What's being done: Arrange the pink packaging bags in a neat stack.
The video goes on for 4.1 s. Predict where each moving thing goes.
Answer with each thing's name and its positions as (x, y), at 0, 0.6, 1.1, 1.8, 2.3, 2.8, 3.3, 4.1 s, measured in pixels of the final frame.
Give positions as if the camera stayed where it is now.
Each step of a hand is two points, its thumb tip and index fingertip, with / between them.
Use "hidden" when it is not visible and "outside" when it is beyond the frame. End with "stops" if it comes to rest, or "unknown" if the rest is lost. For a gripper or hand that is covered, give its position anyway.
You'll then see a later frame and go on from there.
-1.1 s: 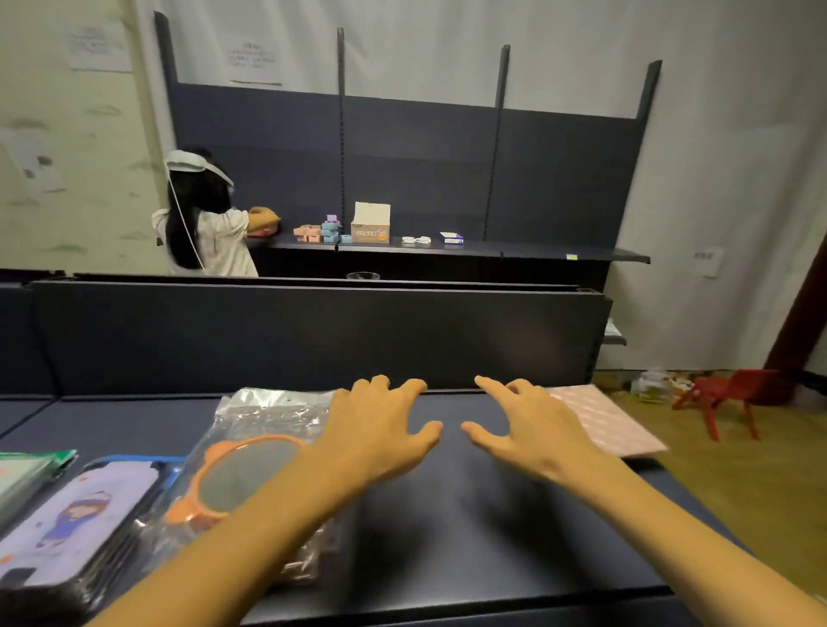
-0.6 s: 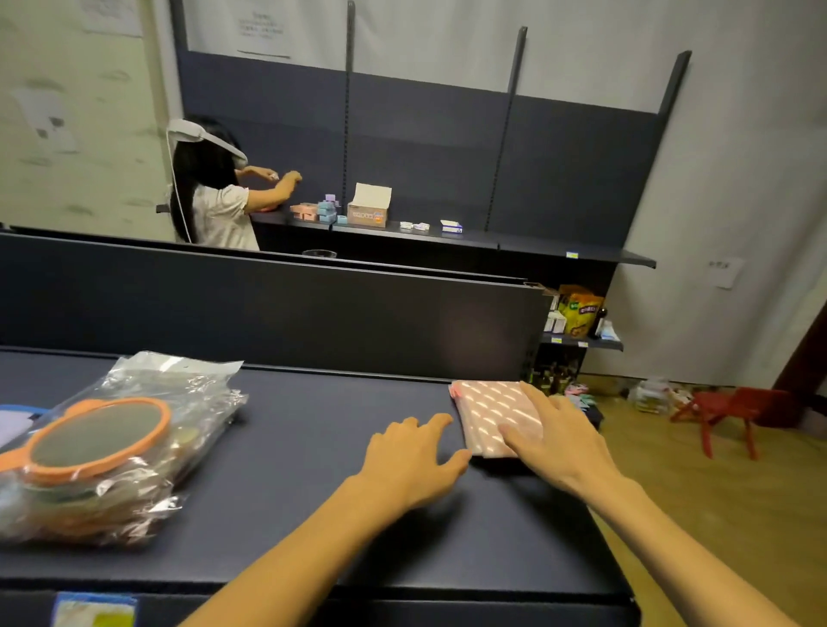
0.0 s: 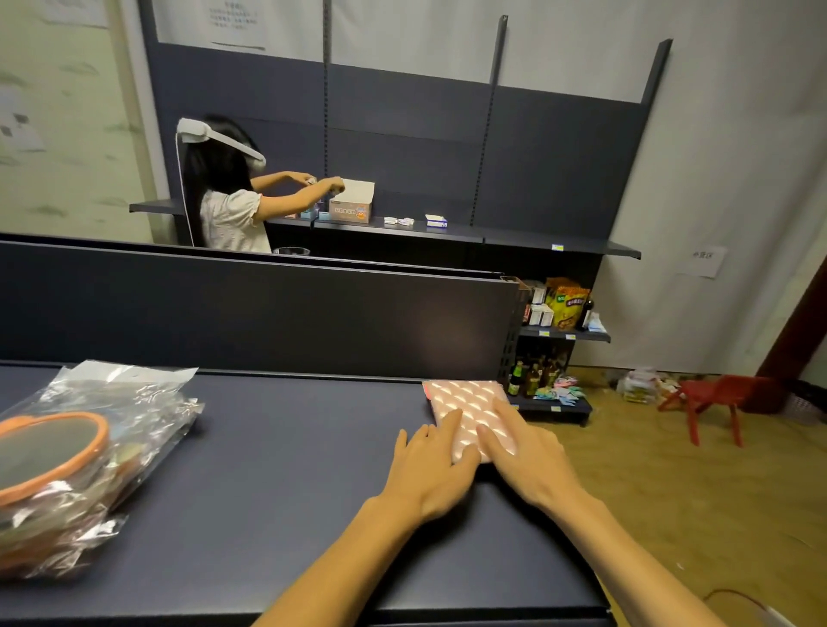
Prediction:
stack of pink quilted packaging bags: (470, 418) (443, 415) (316, 417) (252, 445) (251, 447) (249, 450) (248, 454) (252, 502)
left hand: (469, 443)/(460, 410) (447, 440)/(432, 401) (320, 465)/(309, 411) (215, 516)/(215, 413) (239, 506)/(196, 409) (243, 501)/(188, 409) (237, 509)/(190, 397) (222, 532)/(230, 444)
right hand: (481, 427)/(491, 398) (448, 431)/(471, 393) (316, 443)/(348, 387) (248, 494)/(303, 401) (238, 506)/(283, 411) (240, 503)/(275, 414) (232, 501)/(279, 401) (242, 506)/(295, 439)

